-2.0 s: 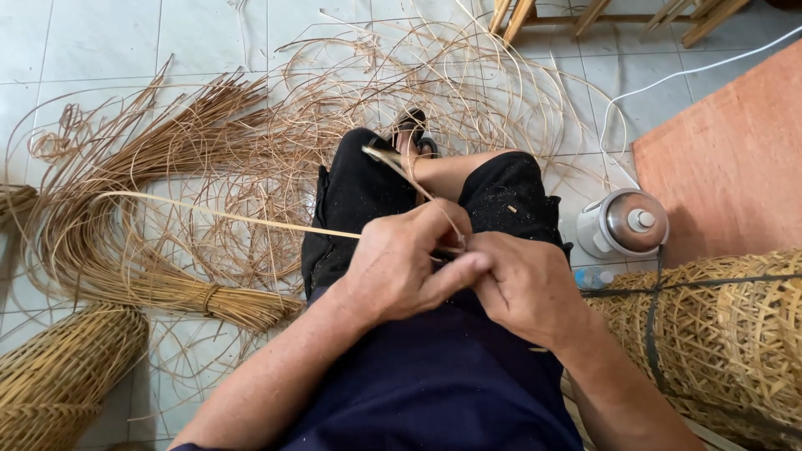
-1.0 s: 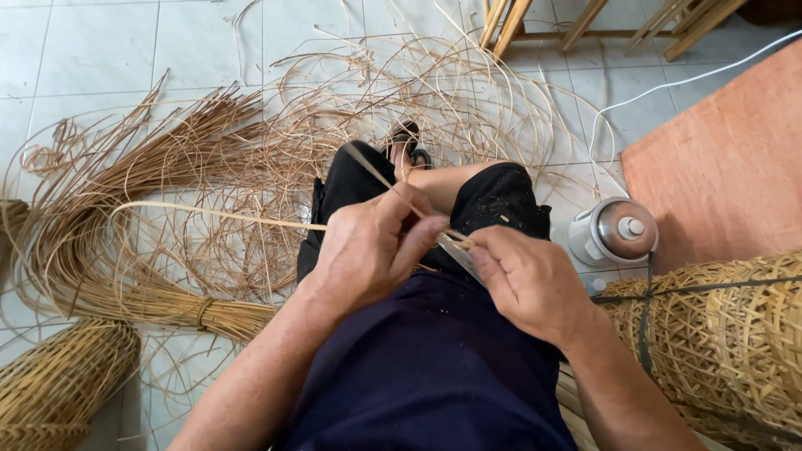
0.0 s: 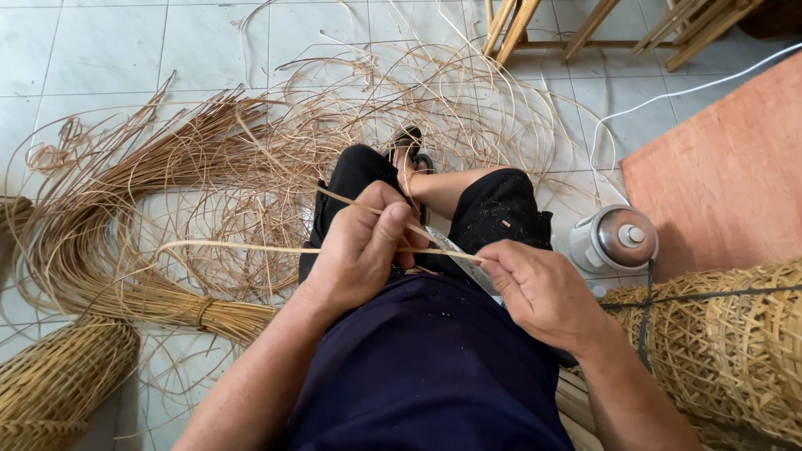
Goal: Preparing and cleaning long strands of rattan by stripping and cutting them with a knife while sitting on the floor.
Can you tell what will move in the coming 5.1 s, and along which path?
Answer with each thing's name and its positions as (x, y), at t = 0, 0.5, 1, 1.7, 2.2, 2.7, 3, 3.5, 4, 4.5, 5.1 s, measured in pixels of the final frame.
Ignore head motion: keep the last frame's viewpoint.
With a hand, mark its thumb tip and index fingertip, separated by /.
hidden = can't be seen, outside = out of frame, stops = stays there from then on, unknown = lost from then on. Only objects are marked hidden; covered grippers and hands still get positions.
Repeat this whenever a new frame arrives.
long pale rattan strand: (441, 252) (437, 236) (438, 253) (455, 232) (436, 260) (428, 246) (455, 234) (435, 255) (456, 251) (436, 243) (454, 233)
left hand: (429, 234)/(423, 244) (454, 246)/(443, 249) (403, 219)/(416, 232) (450, 237)/(445, 242) (433, 232)/(427, 232) (364, 194)/(372, 206) (443, 253)/(430, 225) (413, 212)/(418, 224) (443, 252)/(437, 240) (399, 198)/(407, 205) (462, 245)/(452, 242)
right hand: (471, 257)/(461, 262) (462, 254)/(449, 258) (481, 256)/(477, 261) (479, 255)/(468, 252) (466, 262)/(457, 251) (493, 261)/(485, 262) (467, 258)/(457, 259) (466, 262)/(456, 267) (482, 254)/(475, 258) (477, 254)/(469, 257) (478, 247)/(452, 261)

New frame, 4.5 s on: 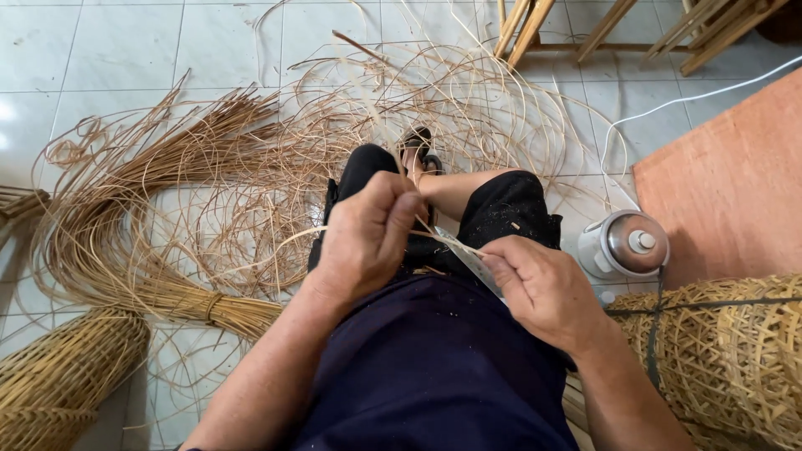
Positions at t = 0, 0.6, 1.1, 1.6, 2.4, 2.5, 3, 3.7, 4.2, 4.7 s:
long pale rattan strand: (449, 243) (467, 233) (460, 226) (442, 246) (453, 244) (448, 251) (438, 260) (449, 254) (453, 258) (434, 250)
left hand: (414, 197)/(421, 204) (475, 245)/(465, 242) (465, 230)/(464, 239) (432, 212)/(440, 226) (451, 255)/(446, 248) (445, 249)/(438, 251) (414, 244)/(402, 262) (445, 236)/(431, 256) (435, 237)/(431, 262) (383, 213)/(388, 237)
right hand: (489, 255)/(480, 258) (490, 248)/(464, 262) (483, 254)/(460, 247) (463, 267)/(436, 244) (474, 262)/(440, 257) (471, 264)/(439, 261) (474, 265)/(446, 263) (484, 272)/(470, 249) (481, 258)/(475, 266) (499, 266)/(485, 273)

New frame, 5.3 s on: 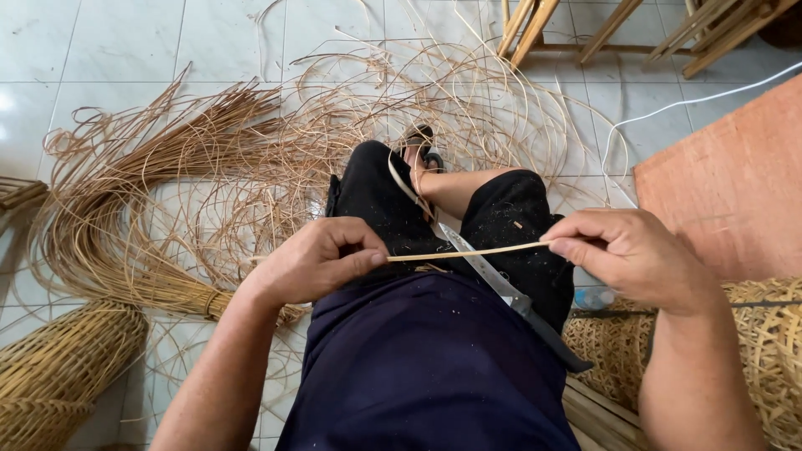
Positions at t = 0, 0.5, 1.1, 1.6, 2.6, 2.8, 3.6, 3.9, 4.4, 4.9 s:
long pale rattan strand: (464, 253) (424, 233) (438, 211) (446, 222) (398, 196) (390, 207) (443, 265) (445, 277) (447, 268) (443, 244)
knife with black handle: (511, 296) (500, 287) (526, 285) (477, 286) (468, 284) (487, 309) (457, 305) stops
left hand: (380, 258)/(378, 266) (399, 246)/(399, 248) (421, 224)/(417, 228) (428, 240)/(422, 245) (386, 221)/(386, 224) (369, 217)/(374, 221) (424, 276)/(435, 277) (429, 281)/(442, 283) (433, 278)/(441, 274) (431, 261)/(437, 255)
right hand: (558, 252)/(547, 250) (528, 329)/(530, 299) (548, 331)/(530, 298) (500, 312)/(476, 288) (502, 325)/(485, 299) (520, 339)/(521, 311) (465, 249)/(447, 265) (466, 262)/(455, 276) (461, 258)/(452, 263) (449, 238)/(441, 225)

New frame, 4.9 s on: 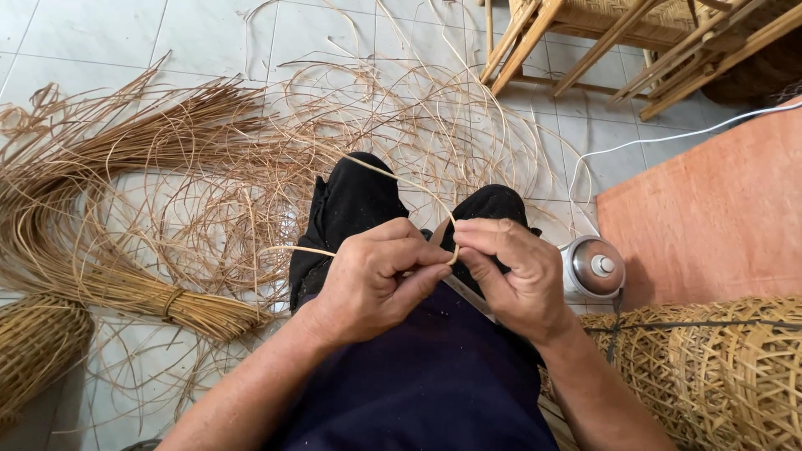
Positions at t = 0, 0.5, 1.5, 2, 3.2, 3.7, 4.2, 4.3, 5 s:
long pale rattan strand: (455, 256) (457, 267) (427, 254) (406, 243) (430, 250) (420, 251) (413, 251) (426, 254) (504, 248)
left hand: (445, 271)/(450, 265) (450, 276)/(457, 270) (407, 257)/(415, 250) (351, 238)/(361, 235) (420, 270)/(421, 242) (416, 254)/(411, 267) (358, 193)/(387, 212) (402, 232)/(406, 227) (505, 260)/(498, 242)
right hand: (459, 251)/(452, 237) (457, 278)/(447, 247) (473, 239)/(457, 249) (477, 237)/(463, 242) (441, 259)/(423, 261) (429, 273)/(408, 276) (454, 266)/(429, 268) (461, 262)/(439, 262) (512, 265)/(481, 249)

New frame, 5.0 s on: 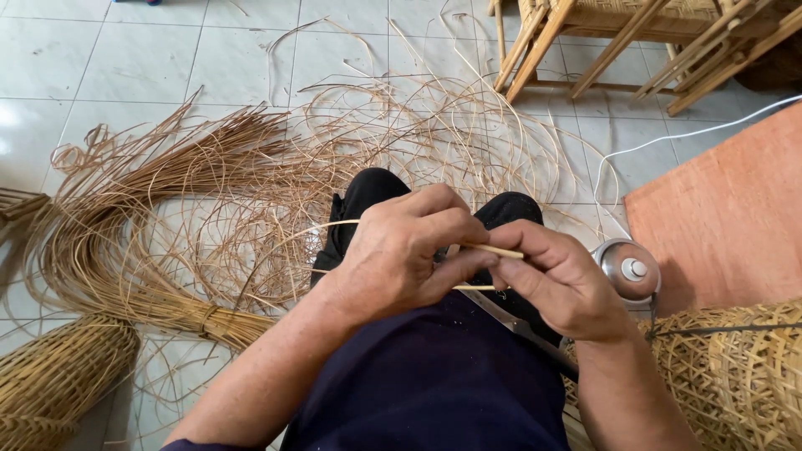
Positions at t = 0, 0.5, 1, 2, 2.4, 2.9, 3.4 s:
long pale rattan strand: (495, 249) (449, 251) (458, 230) (449, 222) (403, 215) (452, 252) (460, 260)
left hand: (493, 261)/(486, 243) (420, 230)/(414, 237) (458, 232)/(439, 238) (384, 243)/(395, 246) (287, 229)/(296, 229) (429, 268)/(427, 258) (408, 283)/(414, 286)
right hand: (506, 266)/(476, 252) (480, 248)/(461, 254) (453, 244)/(464, 263) (503, 215)/(497, 216) (518, 206)/(511, 205) (471, 245)/(471, 248) (502, 250)/(500, 246)

